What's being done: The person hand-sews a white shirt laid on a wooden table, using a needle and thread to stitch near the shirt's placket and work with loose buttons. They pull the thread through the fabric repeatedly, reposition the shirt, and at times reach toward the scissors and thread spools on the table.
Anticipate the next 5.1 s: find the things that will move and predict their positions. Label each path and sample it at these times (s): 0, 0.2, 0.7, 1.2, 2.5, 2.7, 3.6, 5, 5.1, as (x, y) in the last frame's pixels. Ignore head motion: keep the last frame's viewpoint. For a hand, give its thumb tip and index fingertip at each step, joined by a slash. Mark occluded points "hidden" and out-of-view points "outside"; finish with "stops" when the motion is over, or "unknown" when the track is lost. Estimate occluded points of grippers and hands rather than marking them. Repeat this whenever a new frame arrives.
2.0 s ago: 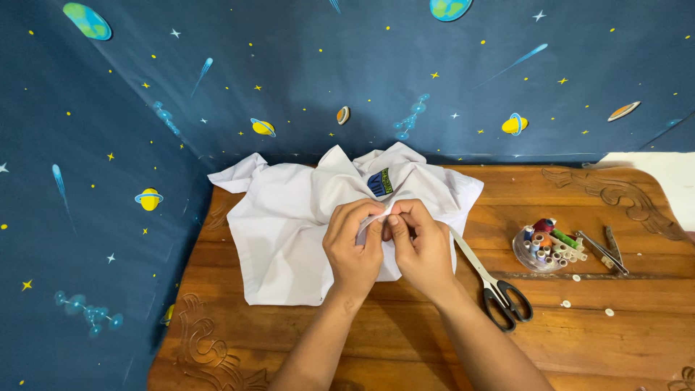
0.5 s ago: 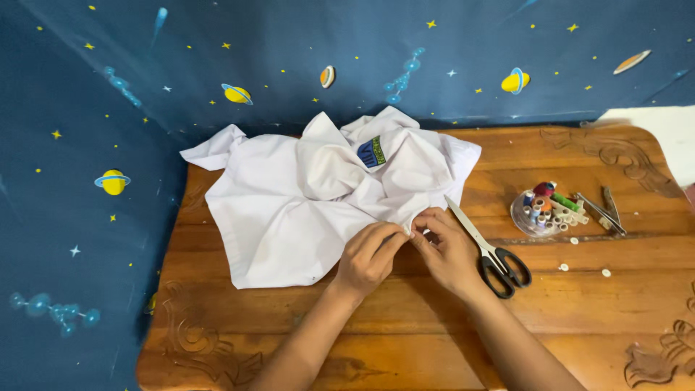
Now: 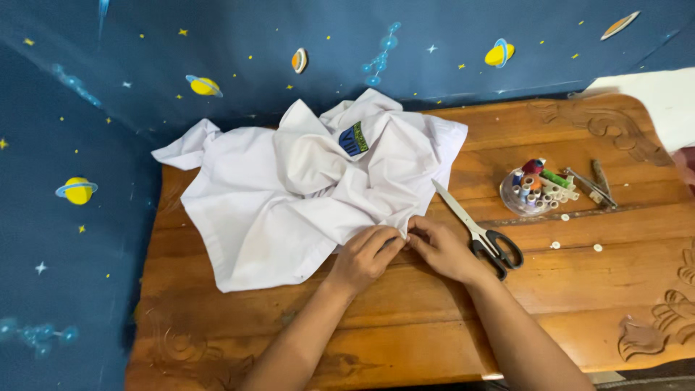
white shirt: (313, 190) (313, 191) (313, 191) (314, 191) (313, 195) (314, 196) (305, 202) (314, 200) (314, 200)
left hand: (394, 245)/(400, 237) (394, 248)/(400, 240) (397, 247)/(401, 240) (395, 244)/(400, 239) (395, 251)/(395, 249) (394, 250)/(396, 247) (369, 244)/(378, 242) (401, 295)/(397, 303) (399, 286)/(404, 275)
right hand: (406, 238)/(402, 237) (408, 241)/(404, 242) (408, 239)/(406, 243) (409, 237)/(404, 239) (407, 241)/(411, 237) (407, 243)/(418, 236) (391, 235)/(389, 234) (460, 193)/(455, 198) (463, 195)/(457, 198)

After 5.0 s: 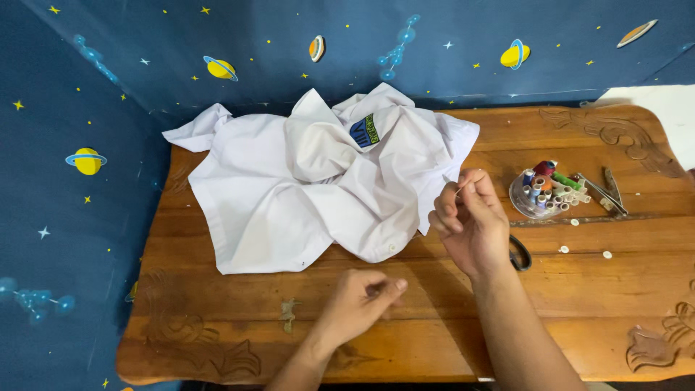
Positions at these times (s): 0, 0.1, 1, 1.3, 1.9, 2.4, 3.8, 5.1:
sewing needle with thread: (462, 187) (467, 186) (402, 230) (388, 235) (374, 242) (375, 241) (369, 240) (385, 236)
left hand: (404, 286)/(399, 296) (402, 276)/(408, 267) (358, 233)/(350, 231) (355, 237)/(349, 234) (362, 246)/(348, 241) (368, 248)/(356, 245) (363, 246)/(353, 247) (370, 244)/(377, 233)
right hand: (471, 182)/(465, 186) (474, 184)/(468, 186) (411, 230)/(409, 238) (402, 238)/(397, 239) (384, 247)/(379, 238) (390, 250)/(382, 234) (381, 239)/(378, 233) (394, 237)/(389, 235)

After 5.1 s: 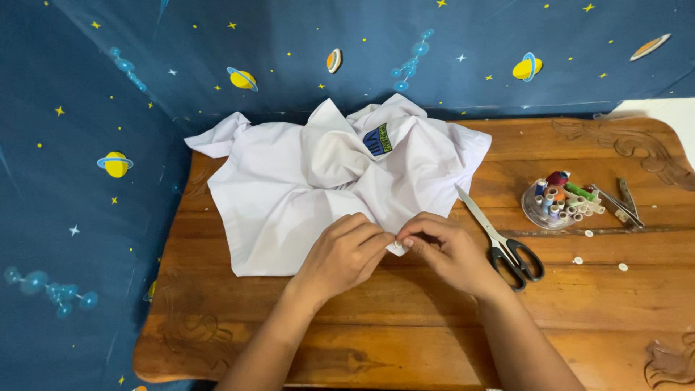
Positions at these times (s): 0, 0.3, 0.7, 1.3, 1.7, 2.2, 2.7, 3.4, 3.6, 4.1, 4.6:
sewing needle with thread: (397, 241) (395, 245) (392, 251) (386, 260) (378, 246) (377, 244) (375, 237) (375, 249) (381, 244) (377, 242) hidden
left hand: (383, 248)/(390, 238) (388, 243)/(394, 231) (380, 247)/(385, 240) (380, 250)/(380, 241) (371, 234)/(369, 228) (376, 238)/(377, 233) (365, 225)/(368, 224) (364, 229)/(364, 222) (366, 230)/(365, 227) (370, 231)/(371, 230) (371, 233)/(369, 226)
right hand: (406, 242)/(401, 240) (406, 232)/(402, 233) (398, 243)/(398, 245) (397, 240)/(392, 237) (407, 240)/(407, 229) (395, 249)/(386, 244) (386, 261)/(383, 258) (385, 256)/(382, 249) (389, 247)/(386, 240) (384, 245)/(383, 234) (391, 236)/(390, 228)

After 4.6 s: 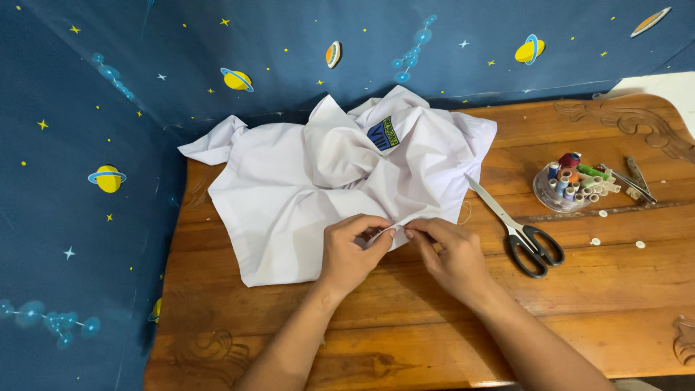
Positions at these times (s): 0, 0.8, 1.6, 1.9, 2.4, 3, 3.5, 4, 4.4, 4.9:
left hand: (390, 230)/(388, 223) (389, 232)/(391, 224) (390, 230)/(385, 219) (394, 233)/(391, 222) (393, 235)/(389, 223) (390, 229)/(379, 213) (394, 232)/(380, 211) (395, 234)/(384, 209) (397, 235)/(386, 211) (391, 230)/(377, 207)

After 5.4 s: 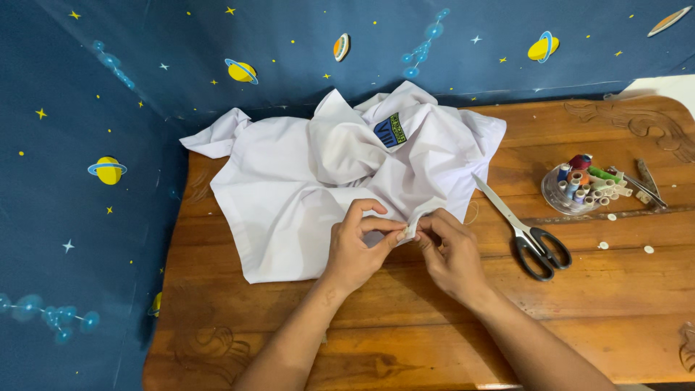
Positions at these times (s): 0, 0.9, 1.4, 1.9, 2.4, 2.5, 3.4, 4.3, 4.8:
sewing needle with thread: hidden (411, 222) (398, 212) (383, 223) (386, 227) (385, 228) (375, 214) (392, 228) (394, 227)
left hand: (401, 232)/(383, 213) (416, 235)/(406, 225) (393, 210)/(395, 209) (372, 218)/(379, 209) (384, 232)/(385, 219) (384, 233)/(385, 219) (366, 220)/(371, 218) (388, 231)/(389, 226) (388, 232)/(390, 223)

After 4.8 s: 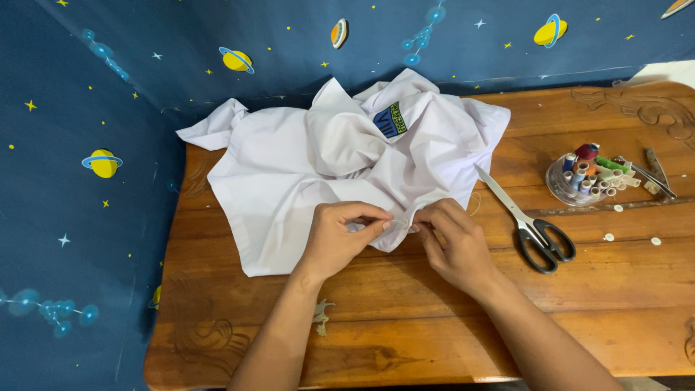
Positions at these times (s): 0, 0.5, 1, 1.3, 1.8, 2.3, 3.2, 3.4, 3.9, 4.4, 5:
left hand: (387, 225)/(389, 215) (388, 222)/(389, 214) (391, 235)/(397, 227) (384, 221)/(386, 215) (384, 220)/(387, 214) (386, 226)/(390, 218) (385, 225)/(398, 216) (400, 222)/(409, 211) (407, 218)/(409, 212) (400, 212)/(402, 205) (411, 220)/(411, 212)

